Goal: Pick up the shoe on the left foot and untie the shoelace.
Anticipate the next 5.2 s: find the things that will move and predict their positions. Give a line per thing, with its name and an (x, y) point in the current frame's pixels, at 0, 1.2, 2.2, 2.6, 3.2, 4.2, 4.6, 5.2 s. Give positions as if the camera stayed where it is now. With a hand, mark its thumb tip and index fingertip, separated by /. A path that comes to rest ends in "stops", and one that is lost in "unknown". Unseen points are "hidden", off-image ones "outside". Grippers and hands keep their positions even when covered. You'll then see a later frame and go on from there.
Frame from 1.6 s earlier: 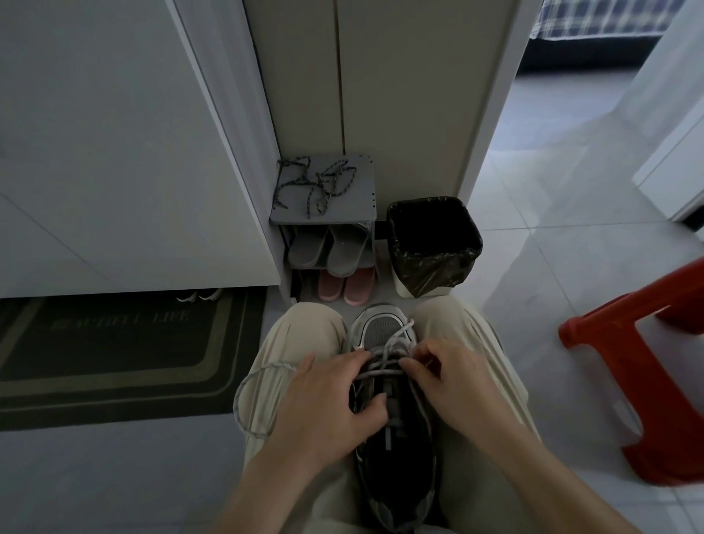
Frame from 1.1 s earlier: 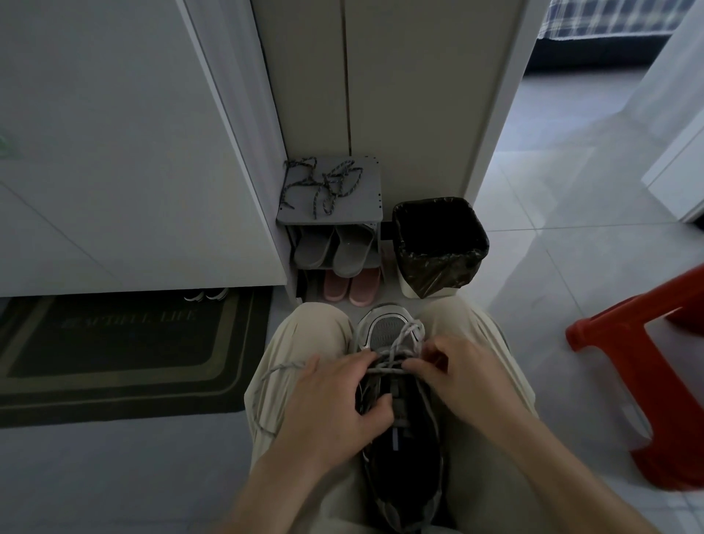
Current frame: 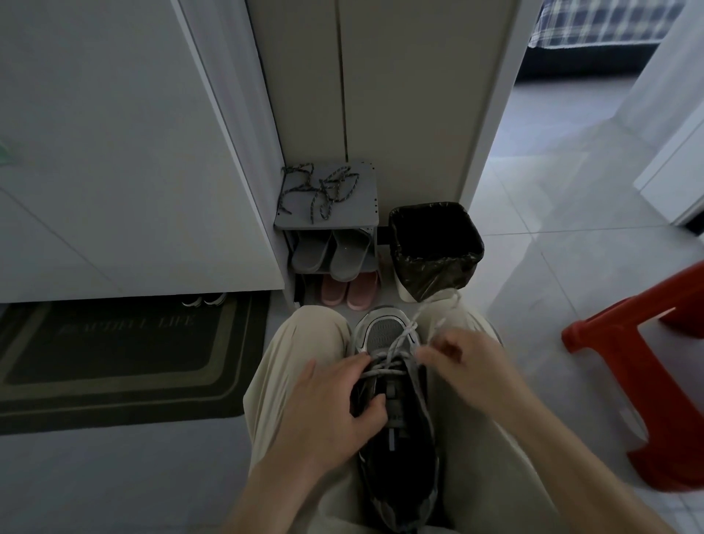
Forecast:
light gray shoelace: (398, 350) (405, 338) (402, 347) (393, 350) (395, 351) (395, 351) (386, 354) (379, 350)
left hand: (385, 394)/(379, 346) (382, 394)/(374, 347) (379, 392)/(373, 347) (388, 394)/(376, 351) (375, 359)/(372, 363) (374, 328)/(369, 339) (371, 366)/(366, 371) (369, 359)/(360, 364)
right hand: (409, 346)/(432, 364) (412, 354)/(430, 370) (431, 333)/(430, 347) (398, 382)/(409, 370) stops

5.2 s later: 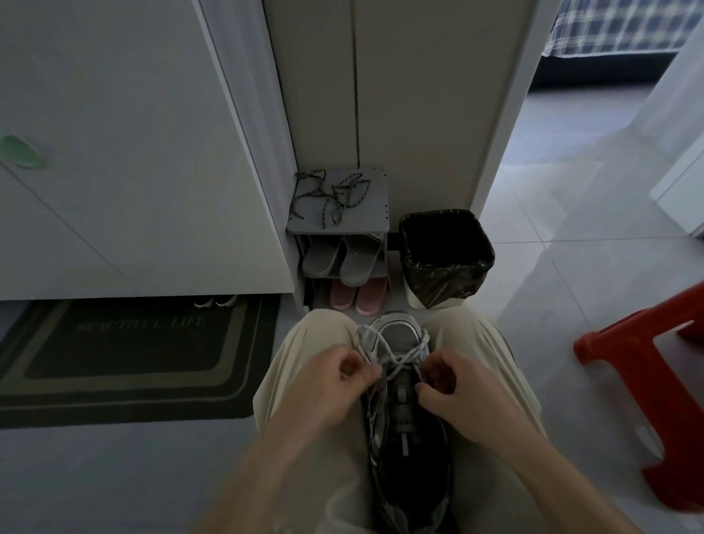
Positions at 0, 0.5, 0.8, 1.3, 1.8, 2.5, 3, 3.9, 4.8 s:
light gray shoelace: (388, 355) (369, 348) (364, 361) (359, 327) (356, 308) (346, 336) (348, 335) (345, 333) (396, 364)
left hand: (379, 364)/(370, 368) (335, 312)/(338, 318) (330, 336)/(328, 332) (360, 362)/(365, 354) (314, 308)/(323, 312) (310, 319)/(311, 323) (341, 340)/(335, 344) (339, 346)/(327, 336) (392, 365)/(381, 369)
right hand: (412, 385)/(420, 376) (410, 382)/(422, 372) (375, 374)/(379, 370) (343, 288)/(350, 297) (370, 290)/(378, 303) (357, 352)/(363, 358) (357, 347)/(367, 355) (354, 331)/(357, 335) (416, 362)/(425, 360)

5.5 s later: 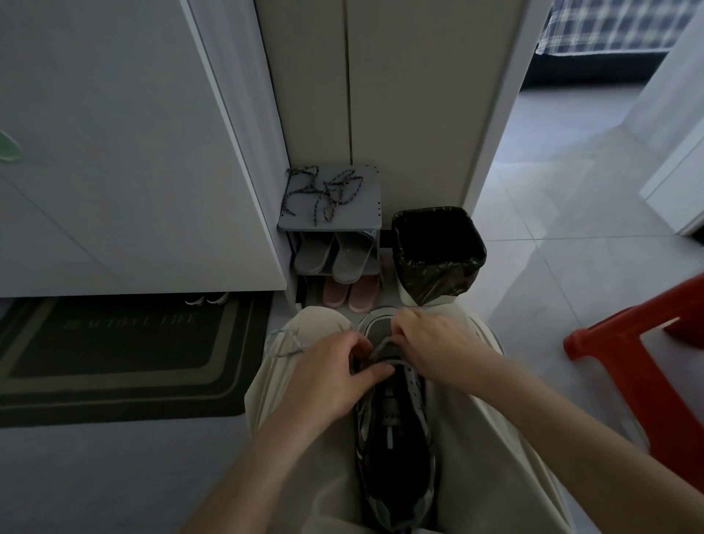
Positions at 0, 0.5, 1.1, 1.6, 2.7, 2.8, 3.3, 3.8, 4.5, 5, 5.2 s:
light gray shoelace: (383, 348) (388, 354) (383, 358) (395, 333) (404, 353) (417, 345) (398, 358) (403, 356) (410, 353) (417, 350) (414, 341)
left hand: (393, 365)/(375, 346) (395, 372)/(376, 338) (388, 369)/(364, 357) (384, 378)/(358, 387) (373, 374)/(365, 383) (368, 379)/(364, 384) (366, 377)/(363, 383) (367, 376)/(364, 383) (362, 375)/(364, 377) (390, 387)/(381, 361) (389, 386)/(379, 359)
right hand: (387, 327)/(395, 325) (397, 350)/(412, 354) (390, 345)/(420, 353) (428, 278)/(442, 292) (413, 326)/(430, 343) (448, 290)/(454, 310) (401, 345)/(419, 360) (408, 339)/(432, 353) (422, 316)/(426, 329) (434, 308)/(433, 325) (406, 347)/(420, 357)

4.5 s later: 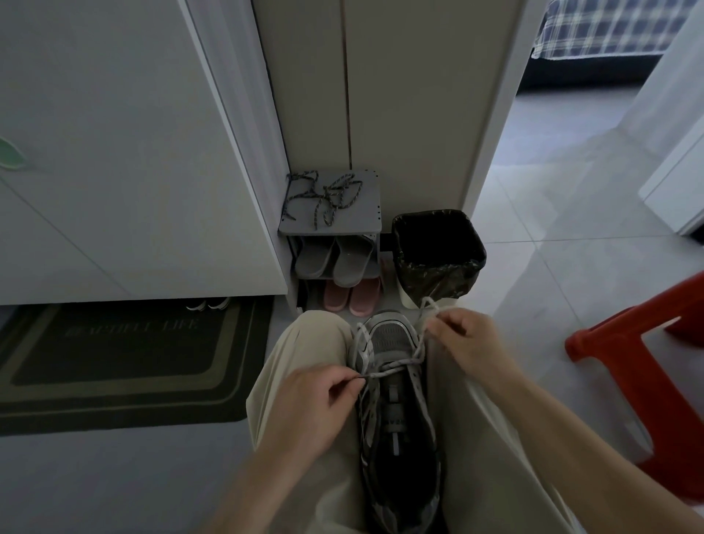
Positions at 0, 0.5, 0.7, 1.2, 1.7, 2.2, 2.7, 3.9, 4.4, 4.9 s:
light gray shoelace: (411, 355) (418, 352) (416, 343) (416, 327) (372, 357) (349, 320) (362, 281) (362, 264) (331, 294) (325, 277)
left hand: (364, 377)/(366, 379) (392, 388)/(383, 363) (391, 388)/(381, 361) (386, 377)/(375, 362) (354, 320)/(357, 327) (332, 312)/(338, 315) (352, 326)/(362, 333) (341, 295)/(346, 294) (310, 262)/(315, 262) (307, 248)/(311, 245)
right hand: (424, 318)/(427, 331) (435, 310)/(434, 326) (408, 349)/(422, 359) (417, 319)/(424, 346) (402, 351)/(400, 353) (345, 299)/(354, 307) (358, 225)/(363, 234) (364, 211)/(365, 225) (345, 333)/(358, 338) (328, 278)/(348, 269)

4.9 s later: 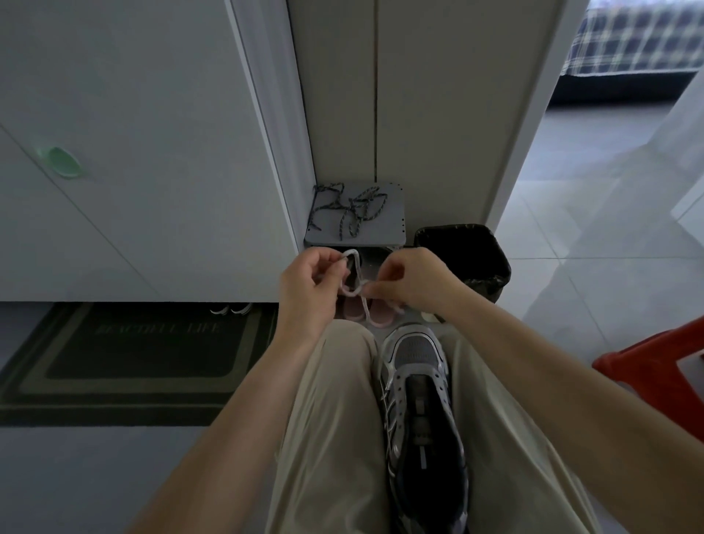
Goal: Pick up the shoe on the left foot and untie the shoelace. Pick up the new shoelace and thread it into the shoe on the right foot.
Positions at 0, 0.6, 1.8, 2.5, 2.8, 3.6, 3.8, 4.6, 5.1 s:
light gray shoelace: (356, 288) (358, 202) (503, 133) hidden hidden hidden hidden hidden hidden
dark speckled shoelace: (348, 201) (348, 201) (348, 201) (348, 201) (345, 207) (363, 105) (347, 79) (313, 176) (320, 314)
left hand: (341, 260)/(344, 257) (254, 139)/(260, 136) (499, 129)/(498, 130) (381, 203)/(380, 204) (346, 224)/(338, 229) (327, 65)/(336, 70) (271, 6)/(283, 3) (27, 118)/(38, 112) (274, 262)/(285, 262)
right hand: (359, 289)/(378, 282) (462, 288)/(468, 295) (537, 57)/(537, 63) (440, 222)/(451, 213) (411, 225)/(418, 217) (377, 133)/(377, 145) (385, 134)/(382, 146) (518, 214)/(519, 226) (479, 254)/(476, 260)

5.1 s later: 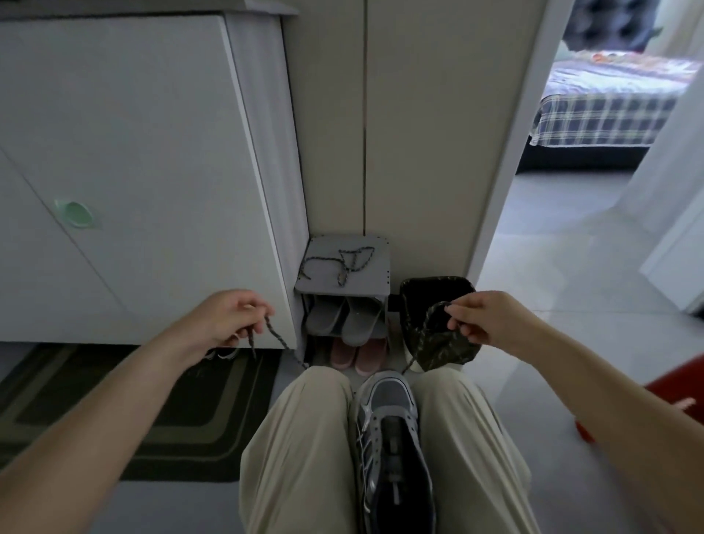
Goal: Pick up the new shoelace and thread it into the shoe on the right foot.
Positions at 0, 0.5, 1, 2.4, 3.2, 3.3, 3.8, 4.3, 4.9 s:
gray and black sneaker: (392, 460) (392, 460) (392, 460) (406, 512) (386, 491) (381, 491) (392, 490) stops
dark speckled shoelace: (303, 362) (419, 347) (383, 364) (345, 449) (400, 407) (384, 413) (387, 429) (378, 432) (303, 437)
left hand: (263, 312)/(272, 312) (409, 368)/(408, 369) (345, 437)/(349, 449) (404, 437)/(402, 439) (386, 421)/(387, 435) (370, 427)/(372, 443) (378, 435)/(380, 455) (384, 432)/(380, 458) (192, 448)/(205, 444)
right hand: (449, 310)/(446, 315) (445, 322)/(446, 317) (433, 380)/(421, 382) (412, 409)/(414, 415) (408, 413)/(411, 413) (417, 407)/(419, 409) (383, 372)/(393, 375) (383, 374)/(390, 369) (382, 375)/(382, 371)

